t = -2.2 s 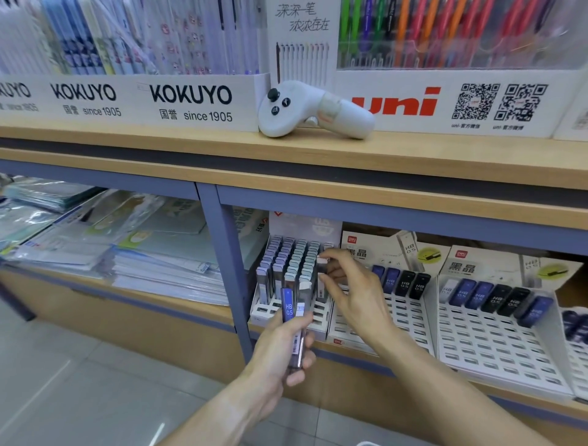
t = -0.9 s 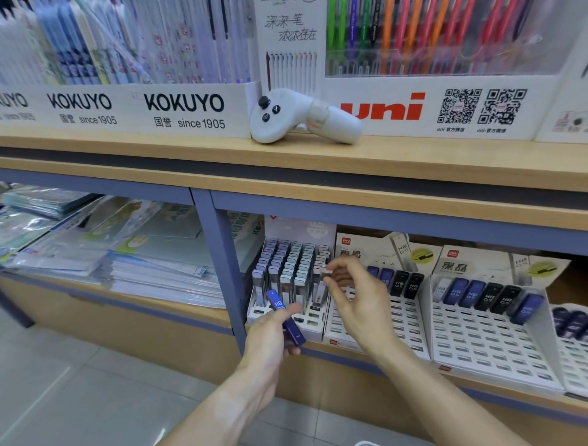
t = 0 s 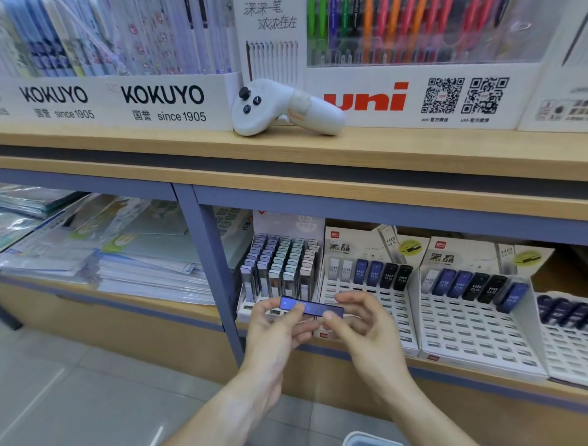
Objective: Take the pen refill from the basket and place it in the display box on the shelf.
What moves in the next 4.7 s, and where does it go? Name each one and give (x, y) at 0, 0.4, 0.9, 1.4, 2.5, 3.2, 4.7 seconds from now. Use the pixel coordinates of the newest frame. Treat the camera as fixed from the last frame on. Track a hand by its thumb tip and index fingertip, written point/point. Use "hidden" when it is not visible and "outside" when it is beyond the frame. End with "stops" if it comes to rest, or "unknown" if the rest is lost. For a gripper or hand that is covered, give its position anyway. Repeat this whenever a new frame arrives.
blue HB lead refill case: (311, 308) (358, 300) (376, 284) (350, 296) (359, 276) stops
left hand: (300, 303)/(285, 297) (339, 310)/(345, 313) (345, 324)/(343, 305) (354, 300)/(356, 299) (352, 320)/(356, 302) outside/(424, 433) outside
right hand: (327, 313)/(337, 300) (373, 294)/(382, 283) (388, 281)/(401, 269) (365, 320)/(371, 314) (372, 275)/(364, 266) outside outside

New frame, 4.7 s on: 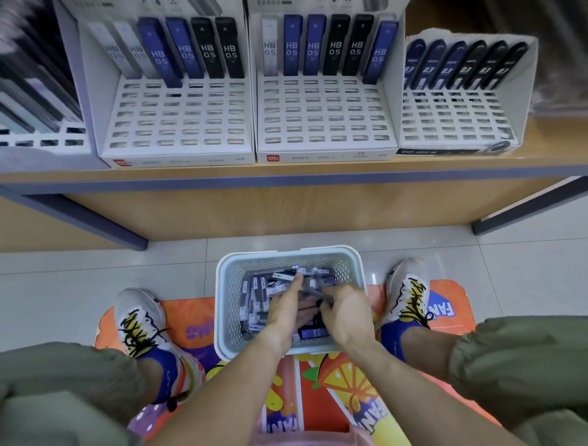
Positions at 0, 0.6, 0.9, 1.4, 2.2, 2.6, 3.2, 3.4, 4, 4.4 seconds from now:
clear refill case with purple cap: hidden hidden hidden hidden (290, 268) (259, 228) (75, 113) (99, 123) outside outside
clear refill case with mint cap: hidden hidden hidden hidden hidden (220, 240) outside (16, 116) outside outside
clear refill case with pale cap: hidden (272, 317) (255, 284) (263, 299) (247, 300) (213, 253) (14, 185) (51, 180) outside outside
left hand: (301, 277)/(311, 292) (279, 290)/(266, 291) (266, 281)/(252, 282) (276, 289)/(276, 294) (249, 277)/(261, 279) (260, 244)/(253, 238) (81, 134)/(84, 137) (109, 135)/(105, 139) outside outside
right hand: (332, 300)/(322, 293) (305, 282)/(306, 268) (306, 288)/(301, 282) (284, 287)/(286, 281) (279, 268)/(290, 269) (250, 208)/(264, 206) (44, 79)/(71, 33) (85, 93)/(76, 11) outside outside

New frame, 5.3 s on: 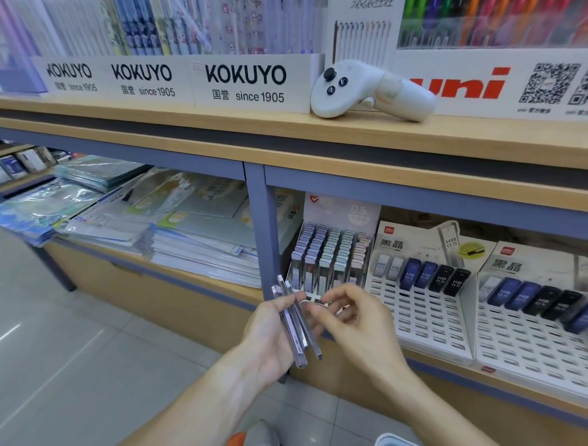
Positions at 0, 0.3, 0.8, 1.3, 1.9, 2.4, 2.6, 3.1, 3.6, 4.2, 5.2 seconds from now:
clear refill case with mint cap: (307, 329) (322, 333) (344, 305) (329, 281) (322, 284) (325, 280) (325, 280) (325, 280) hidden hidden hidden
clear refill case with pink cap: (296, 317) (303, 321) (306, 331) (302, 331) (304, 322) (345, 309) (378, 275) (359, 286) (356, 288) hidden hidden
clear refill case with pale cap: (291, 329) (298, 332) (298, 338) (295, 338) (295, 336) (314, 344) (303, 338) (316, 331) (322, 327) (343, 314) (347, 293)
left hand: (298, 297)/(310, 296) (308, 303)/(325, 299) (320, 313)/(327, 313) (306, 309)/(317, 312) (308, 304)/(318, 308) (333, 308)/(351, 319) (315, 310)/(338, 316) (325, 305)/(327, 305) (326, 319)/(323, 301) (352, 313)/(345, 296) (354, 326)/(345, 296)
right hand: (313, 308)/(323, 303) (320, 329)/(319, 311) (349, 310)/(351, 256) (334, 284)/(337, 257) (336, 292)/(323, 263) (360, 290)/(368, 271) (391, 266)/(405, 253) (365, 283)/(366, 271) (359, 286)/(359, 271) (356, 294)/(362, 272) (360, 290)/(355, 272)

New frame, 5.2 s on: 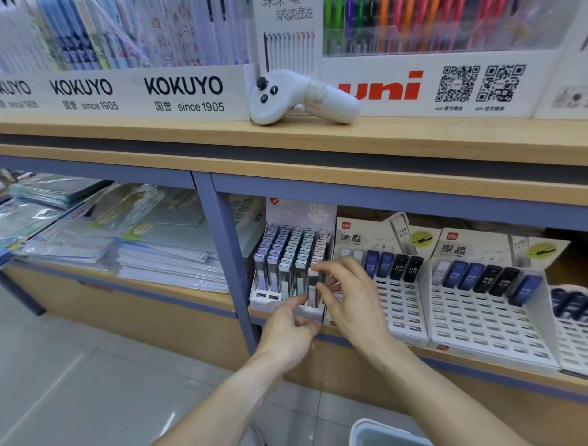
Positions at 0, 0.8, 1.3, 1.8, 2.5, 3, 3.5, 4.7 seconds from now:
clear refill case with pale cap: (313, 289) (302, 280) hidden hidden hidden hidden hidden hidden
clear refill case with purple cap: hidden hidden hidden hidden hidden outside (453, 391) (264, 263)
clear refill case with mint cap: hidden hidden hidden hidden hidden hidden (441, 368) (234, 282)
clear refill case with lavender cap: hidden hidden hidden hidden hidden outside (423, 399) (225, 288)
left hand: (316, 320)/(308, 291) outside outside outside outside outside (443, 382)/(450, 387) (232, 292)/(240, 297)
right hand: (319, 285)/(313, 268) outside outside outside outside outside (473, 356)/(482, 344) (269, 250)/(273, 238)

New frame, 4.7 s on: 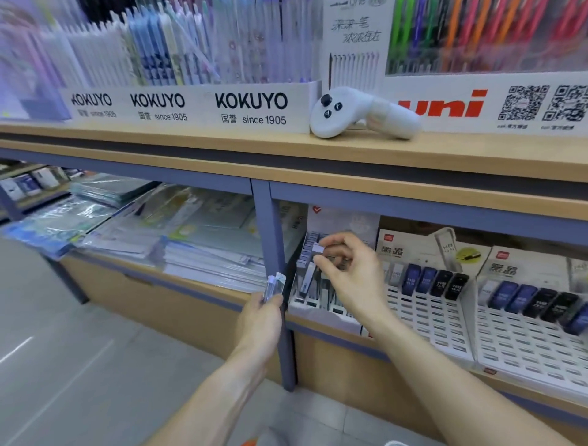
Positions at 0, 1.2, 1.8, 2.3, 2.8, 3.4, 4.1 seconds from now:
clear refill case with purple cap: (311, 269) (298, 283) hidden hidden hidden hidden hidden
clear refill case with mint cap: (278, 286) (280, 306) (317, 296) (350, 283) (341, 294) (340, 293) hidden
clear refill case with lavender cap: (270, 291) (272, 311) (298, 301) (292, 308) (298, 313) (303, 312) (318, 282)
left hand: (277, 295)/(283, 301) (275, 298)/(293, 300) (324, 310)/(316, 299) (294, 301)/(315, 301) (299, 302)/(314, 301) (307, 307)/(310, 303) (293, 310)/(294, 287)
right hand: (316, 257)/(321, 246) (302, 273)/(302, 264) (321, 284)/(328, 268) (358, 277)/(358, 258) (347, 295)/(346, 281) (347, 288)/(346, 272) (320, 271)/(326, 257)

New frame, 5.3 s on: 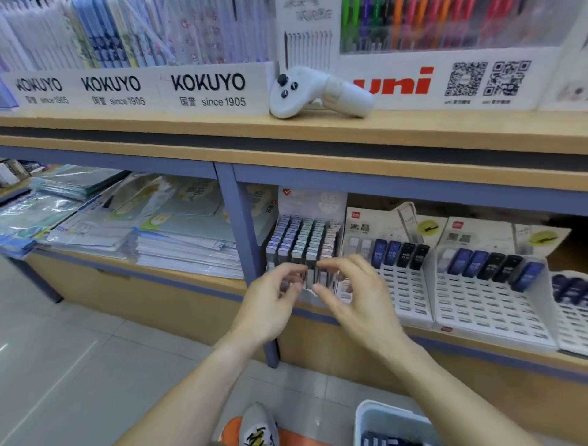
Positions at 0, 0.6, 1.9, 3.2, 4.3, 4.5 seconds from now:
left hand: (299, 281)/(310, 267) outside/(391, 445) outside outside outside (414, 443)/outside
right hand: (316, 287)/(319, 265) outside outside outside outside outside/(447, 444)

